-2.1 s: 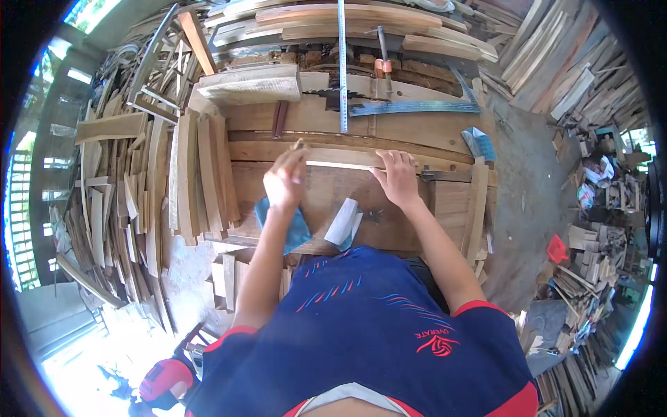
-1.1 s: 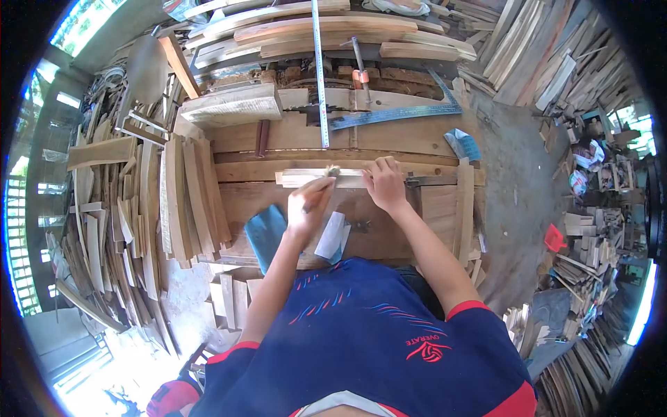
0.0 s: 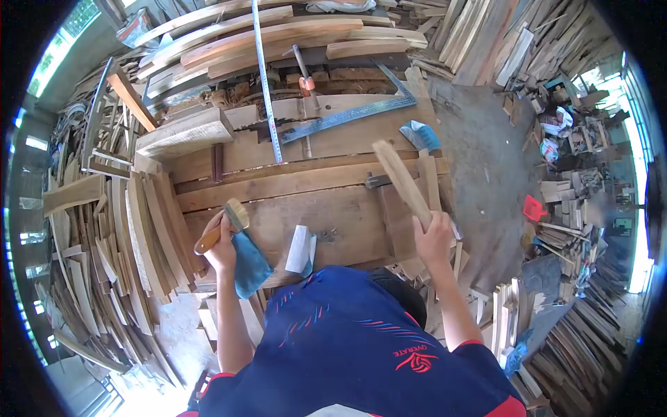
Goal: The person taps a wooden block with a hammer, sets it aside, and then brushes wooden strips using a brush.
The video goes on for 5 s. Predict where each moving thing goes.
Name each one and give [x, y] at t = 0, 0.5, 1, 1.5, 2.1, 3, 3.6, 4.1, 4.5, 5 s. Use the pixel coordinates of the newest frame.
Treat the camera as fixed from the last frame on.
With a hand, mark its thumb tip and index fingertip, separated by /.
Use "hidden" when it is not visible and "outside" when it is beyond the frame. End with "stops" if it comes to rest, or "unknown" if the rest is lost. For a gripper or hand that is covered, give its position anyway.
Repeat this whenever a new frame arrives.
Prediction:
wooden-handled paint brush: [224, 225] [302, 227] [348, 209] [363, 207] [292, 210] [302, 195] [322, 223] [320, 169] [259, 213] [293, 205]
short pale wooden strip: [403, 185] [416, 197] stops
short pale wooden strip: [179, 223] [179, 223] [171, 218] [181, 211] [299, 208] [294, 195] [304, 192] [298, 194] [280, 202] [298, 193]
left hand: [227, 217]/[225, 212] [289, 217]/[287, 202] [178, 239]/[158, 236] [195, 237]/[176, 229] [294, 221]/[286, 204] [277, 217]/[268, 198] [277, 207]/[270, 191] [287, 212]/[275, 187] [266, 207]/[266, 208] [296, 200]/[295, 196]
right hand: [413, 219]/[427, 214] [312, 240]/[312, 212] [335, 208]/[341, 208] [359, 202]/[364, 203] [300, 211]/[301, 205] [311, 194]/[314, 189] [358, 180]/[356, 179] [334, 187]/[338, 175] [289, 203]/[289, 187] [321, 198]/[322, 180]

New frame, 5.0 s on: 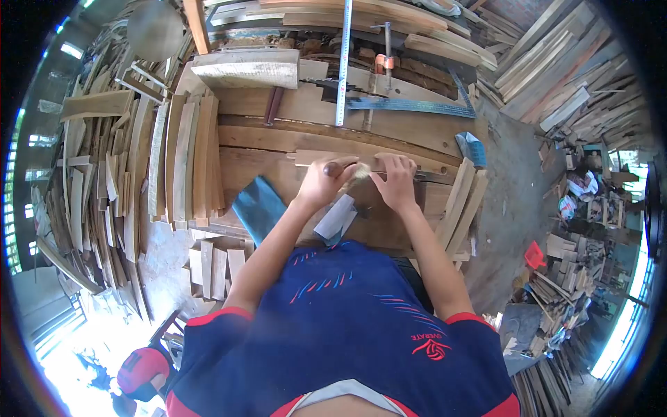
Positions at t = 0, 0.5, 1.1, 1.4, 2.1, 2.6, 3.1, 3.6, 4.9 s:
wooden-handled paint brush: [346, 171] [299, 157] [321, 162] [326, 164] [342, 169] [347, 163] [320, 159] stops
short pale wooden strip: [350, 162] [346, 169] [361, 170] stops
left hand: [352, 167]/[350, 162] [319, 149]/[314, 141] [335, 160]/[331, 153] [339, 155]/[339, 151] [354, 162]/[352, 156] [359, 160]/[355, 155] [328, 150]/[326, 147] [323, 151]/[321, 147] [324, 154]/[323, 148]
right hand: [371, 173]/[378, 156] [368, 172]/[374, 169] [470, 189]/[523, 120] [598, 304]/[632, 277] [510, 203]/[546, 132] [548, 171]/[565, 126] [384, 184]/[396, 164] stops

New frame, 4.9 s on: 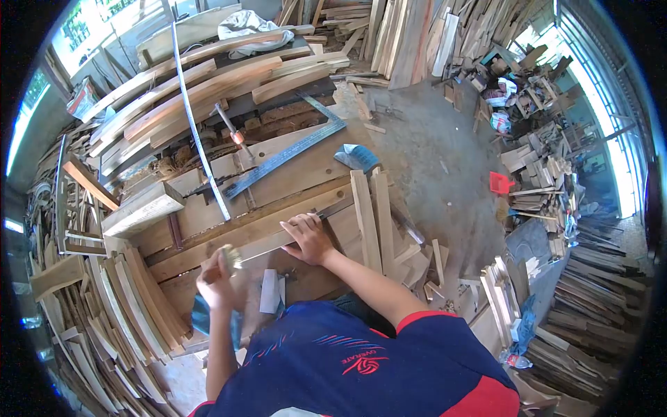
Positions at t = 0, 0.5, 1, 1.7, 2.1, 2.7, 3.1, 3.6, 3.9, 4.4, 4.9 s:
wooden-handled paint brush: [223, 263] [244, 257] [227, 262] [232, 260] [220, 263] [231, 261] [254, 252] [217, 264] [256, 250] [233, 259] [220, 263]
left hand: [222, 256]/[220, 250] [245, 254]/[244, 249] [230, 257]/[228, 250] [234, 262]/[234, 256] [220, 259]/[220, 251] [230, 259]/[228, 251] [258, 252]/[256, 245] [215, 260]/[215, 251] [257, 251]/[256, 242] [233, 255]/[231, 248] [216, 258]/[216, 249]

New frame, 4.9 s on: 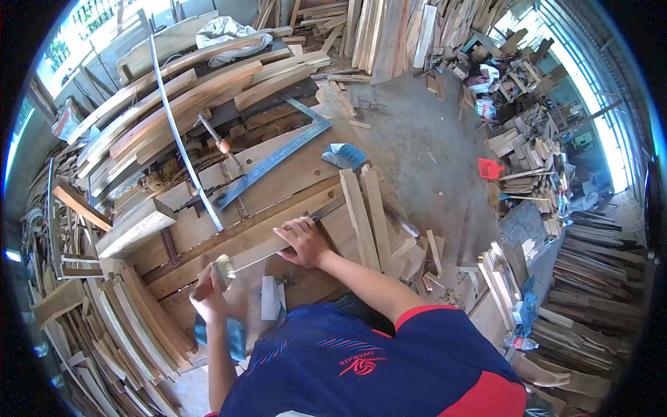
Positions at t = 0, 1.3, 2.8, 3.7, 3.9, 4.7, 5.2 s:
wooden-handled paint brush: [218, 275] [215, 276] [245, 264] [233, 274] [218, 279] [249, 264] [222, 272]
left hand: [213, 270]/[212, 262] [211, 274]/[208, 266] [245, 266]/[242, 260] [231, 274]/[230, 266] [216, 280]/[213, 272] [250, 268]/[247, 261] [223, 277]/[218, 266]
right hand: [282, 252]/[277, 228] [280, 254]/[278, 229] [280, 252]/[276, 227] [282, 254]/[277, 228] [281, 254]/[277, 228] [281, 253]/[276, 229] [263, 265]/[253, 241]

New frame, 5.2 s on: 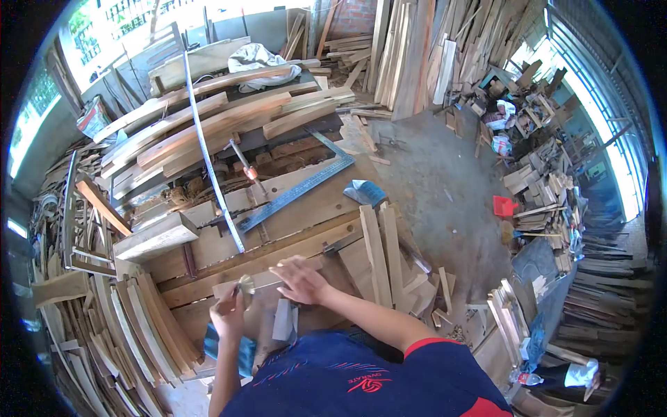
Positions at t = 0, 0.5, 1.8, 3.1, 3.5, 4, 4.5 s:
wooden-handled paint brush: [240, 291] [258, 297] [285, 276] [287, 272] [277, 278] [315, 268] [299, 275]
left hand: [240, 295]/[237, 284] [259, 300]/[255, 292] [293, 287]/[289, 275] outside/[186, 374] [195, 273]/[182, 257] [282, 296]/[265, 272] [272, 285]/[270, 274]
right hand: [280, 289]/[274, 265] [278, 292]/[278, 277] [279, 294]/[276, 275] [292, 269]/[296, 269] [283, 274]/[281, 272] [309, 263]/[313, 263] [299, 262]/[302, 265]

